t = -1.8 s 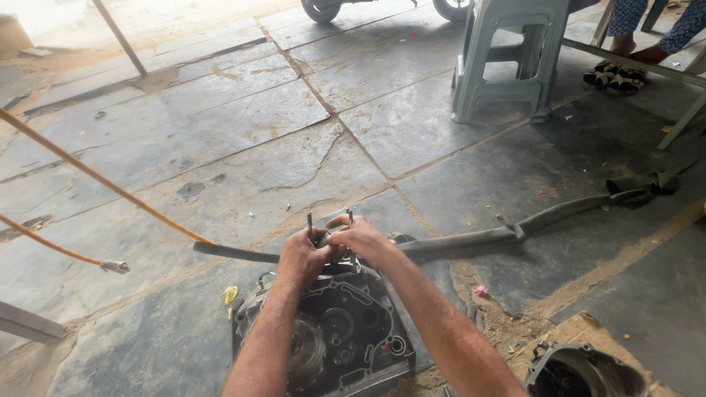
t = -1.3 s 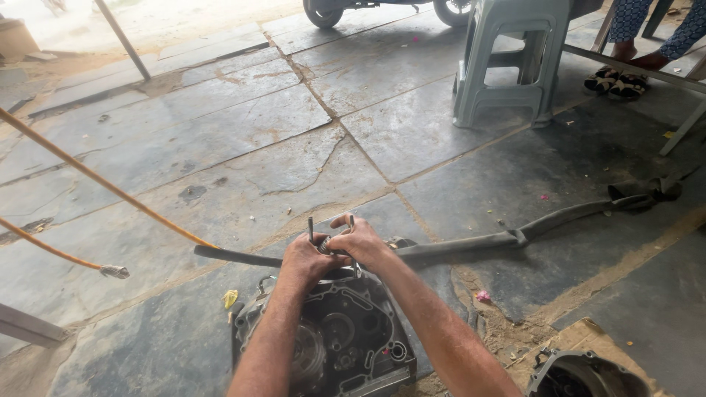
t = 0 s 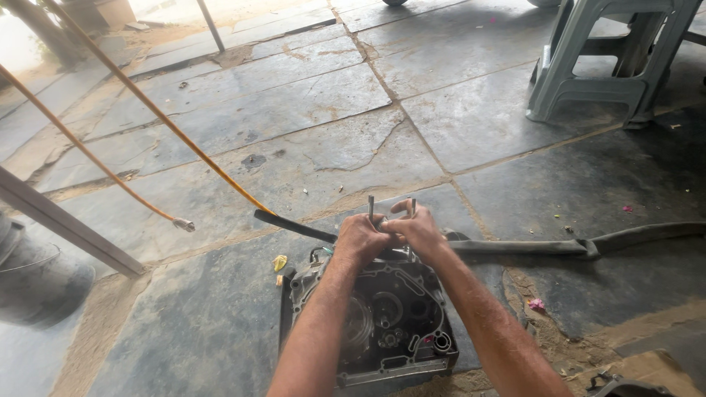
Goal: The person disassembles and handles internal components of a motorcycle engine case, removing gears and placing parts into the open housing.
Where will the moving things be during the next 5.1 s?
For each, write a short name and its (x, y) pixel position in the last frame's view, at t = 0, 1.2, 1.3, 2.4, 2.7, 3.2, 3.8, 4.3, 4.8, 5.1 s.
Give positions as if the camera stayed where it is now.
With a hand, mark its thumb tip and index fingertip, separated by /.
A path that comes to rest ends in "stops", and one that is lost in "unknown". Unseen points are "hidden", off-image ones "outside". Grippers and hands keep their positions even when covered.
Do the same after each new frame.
left hand: (401, 237)/(392, 232) (398, 236)/(390, 229) (401, 238)/(385, 224) (389, 233)/(368, 192) (370, 224)/(361, 190) (360, 216)/(355, 194) (371, 219)/(369, 199) stops
right hand: (387, 224)/(393, 211) (385, 225)/(388, 210) (385, 225)/(388, 212) (387, 217)/(387, 211) (394, 207)/(384, 212) (392, 212)/(382, 212) (389, 214)/(382, 214) (379, 230)/(382, 212) stops

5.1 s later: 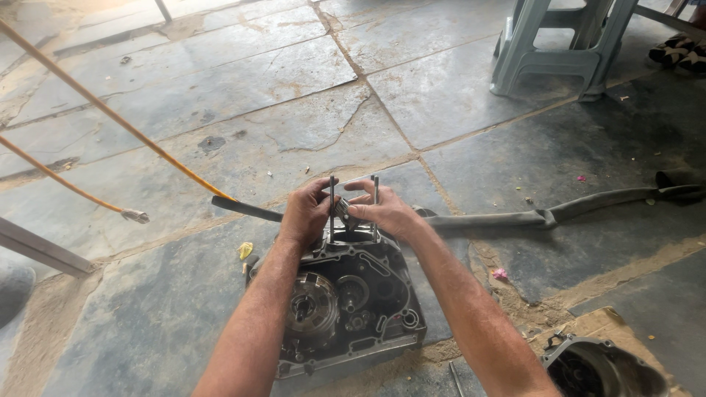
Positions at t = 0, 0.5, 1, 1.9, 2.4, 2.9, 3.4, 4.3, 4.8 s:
right hand: (348, 210)/(347, 187) (347, 209)/(349, 189) (358, 195)/(350, 189) (373, 227)/(349, 188) (365, 226)/(351, 190) (365, 226)/(348, 189) (363, 222)/(347, 191) (350, 218)/(340, 209) (354, 220)/(343, 207)

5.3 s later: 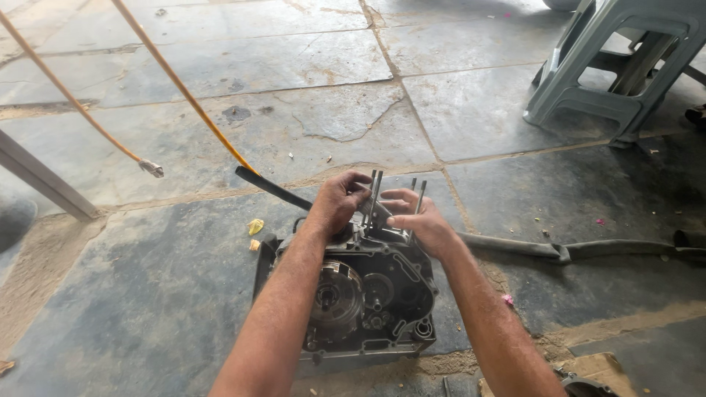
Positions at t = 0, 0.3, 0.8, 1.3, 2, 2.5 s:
small grey metal piston: (375, 211) (377, 212) (383, 212) (394, 217) (392, 221) (402, 222)
left hand: (365, 191)/(369, 182) (368, 193)/(371, 182) (371, 203)/(375, 183) (379, 213)/(382, 198) (378, 220)/(378, 205) (360, 197)/(360, 184)
right hand: (390, 223)/(384, 195) (390, 224)/(388, 192) (398, 232)/(390, 189) (432, 185)/(393, 192) (414, 187)/(390, 195) (430, 189)/(400, 189)

